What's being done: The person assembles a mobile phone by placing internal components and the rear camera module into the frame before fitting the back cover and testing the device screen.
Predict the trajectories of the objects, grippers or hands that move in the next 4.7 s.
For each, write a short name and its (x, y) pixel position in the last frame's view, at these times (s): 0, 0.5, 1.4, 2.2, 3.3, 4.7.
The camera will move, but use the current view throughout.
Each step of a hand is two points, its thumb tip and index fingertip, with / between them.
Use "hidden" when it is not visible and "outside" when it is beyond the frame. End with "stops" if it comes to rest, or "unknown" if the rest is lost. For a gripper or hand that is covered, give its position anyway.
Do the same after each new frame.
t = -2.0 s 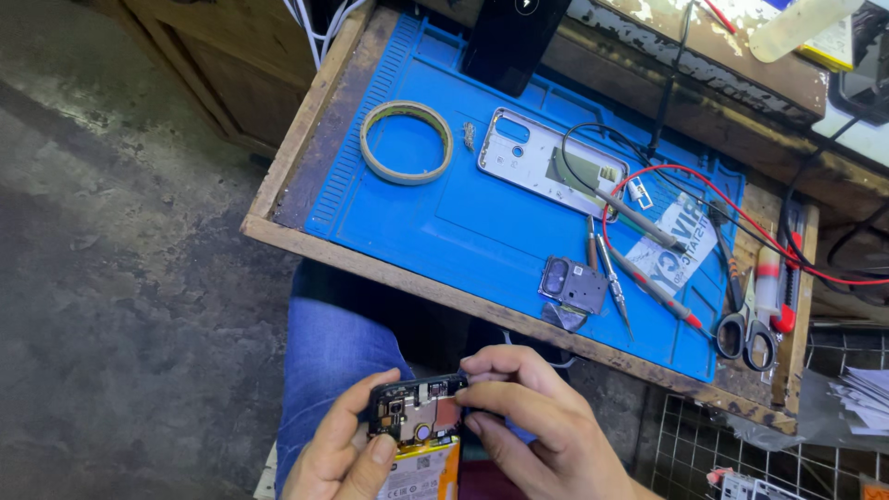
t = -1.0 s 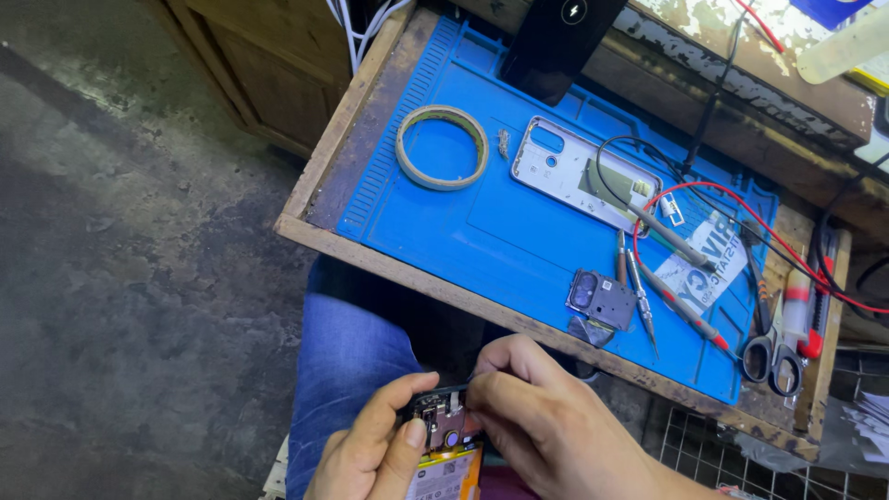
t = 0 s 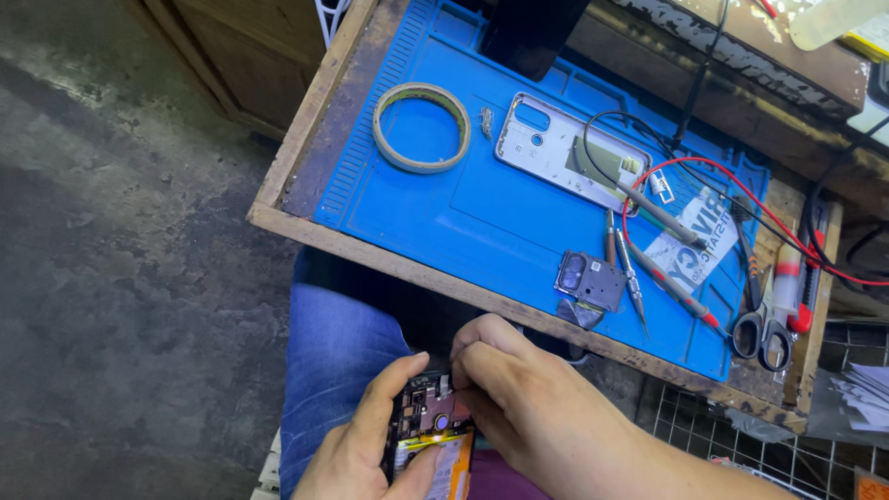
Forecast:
left hand: (435, 454)/(419, 349) (424, 446)/(405, 348) (426, 452)/(403, 352) (391, 412)/(402, 352) (393, 408)/(423, 369) (402, 398)/(429, 366)
right hand: (465, 408)/(470, 393) (462, 447)/(458, 427) (463, 443)/(470, 423) (457, 400)/(443, 389) (455, 415)/(459, 398) (471, 414)/(470, 393)

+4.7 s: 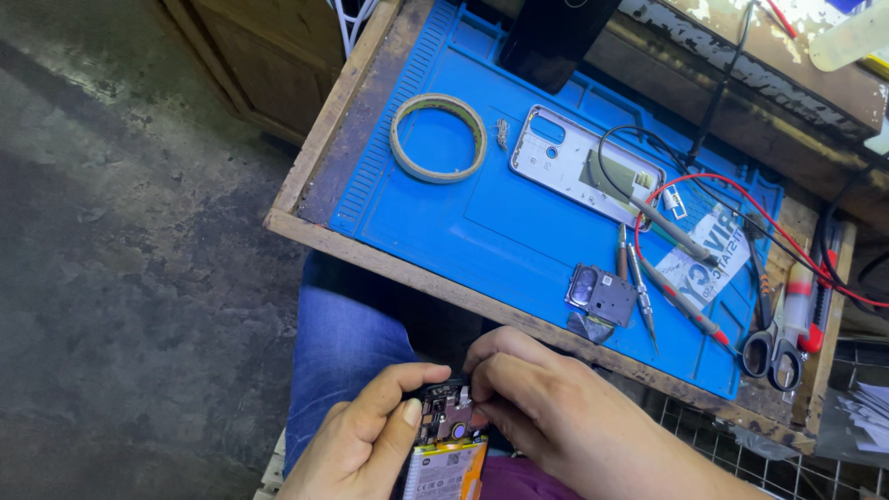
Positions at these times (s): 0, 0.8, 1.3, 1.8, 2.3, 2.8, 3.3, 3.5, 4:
opened smartphone with exposed battery: (444, 450) (448, 454) (445, 457) (444, 460) (442, 464) (433, 466) (425, 469) stops
left hand: (417, 406)/(444, 374) (414, 417)/(447, 387) (411, 419)/(436, 393) (410, 426)/(438, 399) (408, 429)/(434, 403) (401, 434)/(428, 409) (391, 436)/(422, 411) (389, 438)/(412, 416) (391, 433)/(404, 407)
right hand: (487, 427)/(487, 405) (486, 428)/(487, 409) (478, 433)/(481, 414) (471, 441)/(483, 418) (446, 421)/(448, 403) (436, 424)/(440, 406) (428, 427)/(436, 407) (422, 430)/(435, 409) (417, 439)/(433, 409)

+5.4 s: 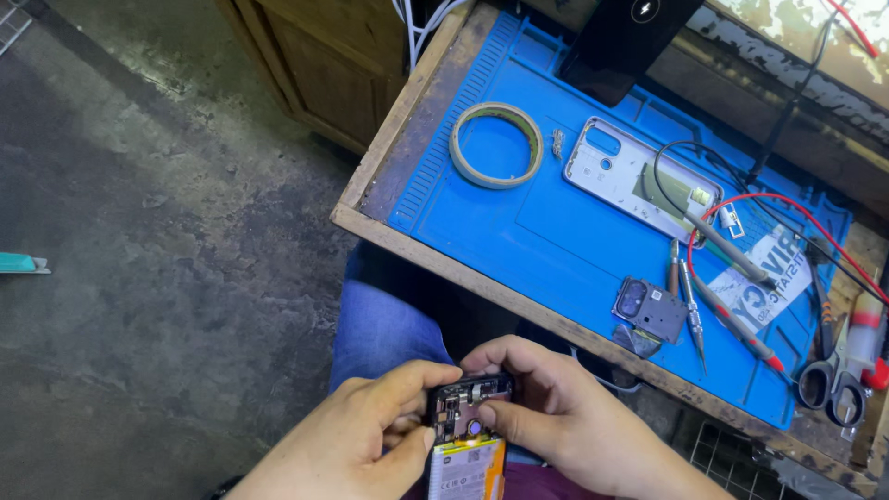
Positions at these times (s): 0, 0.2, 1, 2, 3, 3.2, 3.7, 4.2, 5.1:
opened smartphone with exposed battery: (467, 447) (462, 444) (458, 450) (456, 441) (466, 445) (464, 435) (464, 374) (487, 351) (497, 346)
black rear camera module cover: (649, 311) (649, 311) (649, 311) (649, 311) (649, 311) (649, 311) (649, 311) (667, 305) (550, 306)
left hand: (431, 438)/(460, 383) (433, 443)/(448, 373) (422, 454)/(441, 373) (433, 447)/(437, 364) (428, 461)/(402, 356) (426, 452)/(388, 372) (431, 414)/(394, 358) (460, 379)/(430, 325) (473, 380)/(443, 313)
right hand: (479, 416)/(464, 383) (476, 420)/(454, 384) (483, 421)/(454, 376) (490, 421)/(458, 358) (489, 421)/(473, 361) (489, 413)/(479, 355) (621, 358)/(632, 300) (675, 333)/(695, 278) (590, 312)/(583, 283)

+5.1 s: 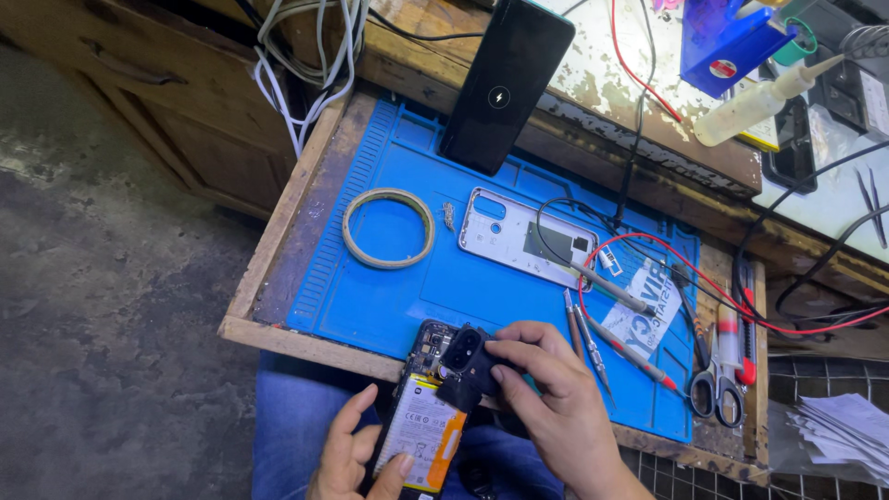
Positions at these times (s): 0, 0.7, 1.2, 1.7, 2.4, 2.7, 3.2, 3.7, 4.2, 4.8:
opened smartphone with exposed battery: (425, 415) (426, 417) (433, 424) (435, 424) (442, 429) (441, 431) (439, 432) (436, 432) (439, 436) (442, 438)
black rear camera module cover: (469, 365) (470, 368) (481, 373) (489, 384) (480, 377) (471, 381) (471, 378) (459, 377) (459, 377) (469, 375)
left hand: (405, 457)/(367, 391) (409, 465)/(406, 393) (411, 467)/(432, 372) (413, 468)/(445, 372) (409, 470)/(452, 390) (410, 470)/(453, 389) (411, 470)/(442, 383) (415, 473)/(418, 368) (416, 476)/(417, 370) (415, 476)/(436, 399)
right hand: (499, 377)/(488, 351) (497, 379)/(485, 350) (522, 380)/(503, 359) (526, 395)/(509, 373) (518, 380)/(500, 358) (504, 384)/(489, 357) (507, 385)/(497, 364) (497, 377)/(492, 363) (490, 384)/(480, 364) (482, 415)/(459, 383)

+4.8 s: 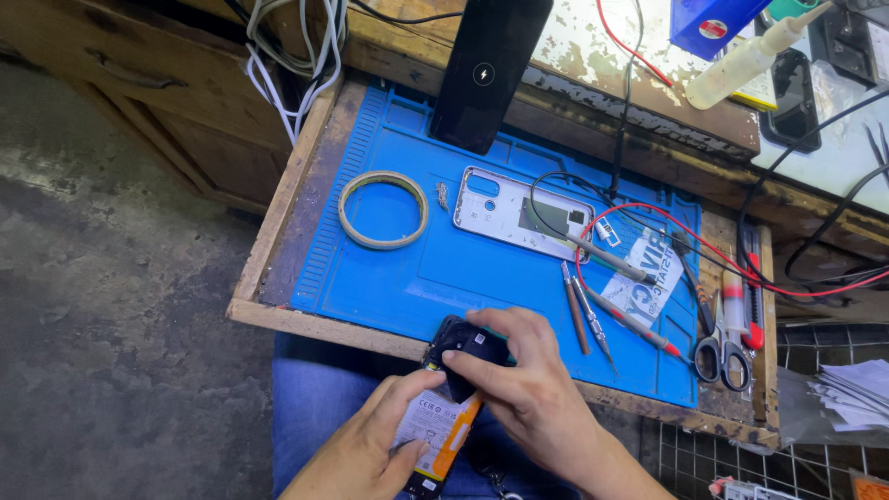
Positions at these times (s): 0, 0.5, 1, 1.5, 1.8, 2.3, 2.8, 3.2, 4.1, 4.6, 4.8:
opened smartphone with exposed battery: (440, 410) (441, 409) (441, 408) (443, 406) (451, 405) (454, 416) (455, 433) (429, 420) (409, 422) stops
black rear camera module cover: (468, 351) (458, 351) (455, 350) (458, 359) (477, 364) (483, 378) (492, 409) (482, 406) (471, 398) stops
left hand: (418, 448)/(435, 374) (420, 450)/(440, 391) (419, 450)/(439, 390) (417, 458)/(442, 397) (429, 461)/(441, 407) (451, 458)/(442, 426) (444, 453)/(461, 433) (444, 415)/(479, 411) (449, 428)/(464, 413) (436, 460)/(465, 433) (428, 461)/(465, 435)
right hand: (478, 386)/(451, 354) (468, 382)/(464, 365) (473, 374)/(473, 347) (470, 375)/(472, 344) (474, 367)/(472, 330) (485, 383)/(483, 360) (508, 403)/(508, 381) (498, 398)/(501, 371) (486, 421)/(482, 364) (485, 415)/(477, 361) (487, 413)/(472, 357)

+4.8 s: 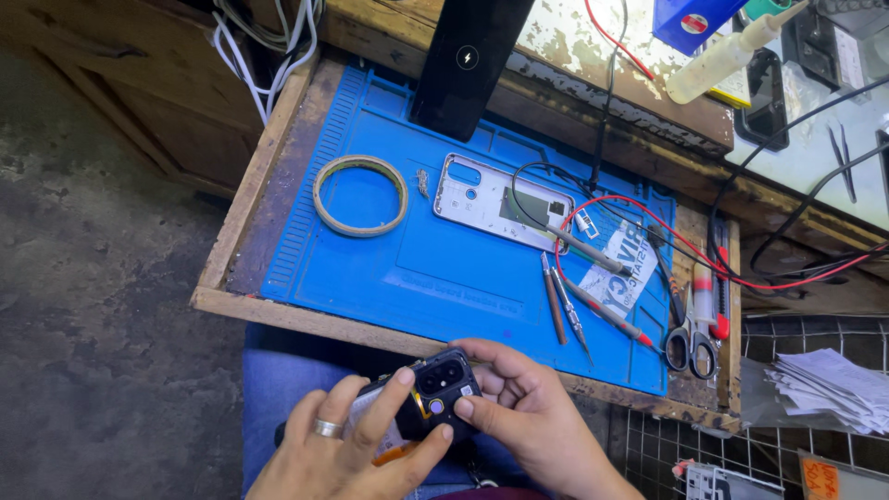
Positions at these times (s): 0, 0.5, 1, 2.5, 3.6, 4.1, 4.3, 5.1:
opened smartphone with exposed battery: (386, 414) (382, 410) (385, 431) (364, 374) (361, 370) (353, 382) stops
black rear camera module cover: (444, 389) (439, 386) (451, 413) hidden (409, 349) (406, 358) (404, 358) (406, 366)
silver precision screwdriver: (571, 314) (571, 314) (571, 314) (571, 314) (584, 300) (466, 301) (459, 313) (473, 312)
left hand: (404, 456)/(442, 428) (402, 457)/(437, 424) (415, 457)/(443, 440) (288, 375)/(365, 304) (373, 407)/(401, 377) (380, 417)/(402, 387) (384, 418)/(401, 388) (392, 399)/(404, 380)
right hand: (464, 406)/(450, 349) (464, 413)/(444, 345) (463, 401)/(448, 364) (471, 346)/(450, 329) (571, 322)/(635, 246) (443, 324)/(496, 254) (437, 329)/(478, 269) (454, 320)/(504, 264)

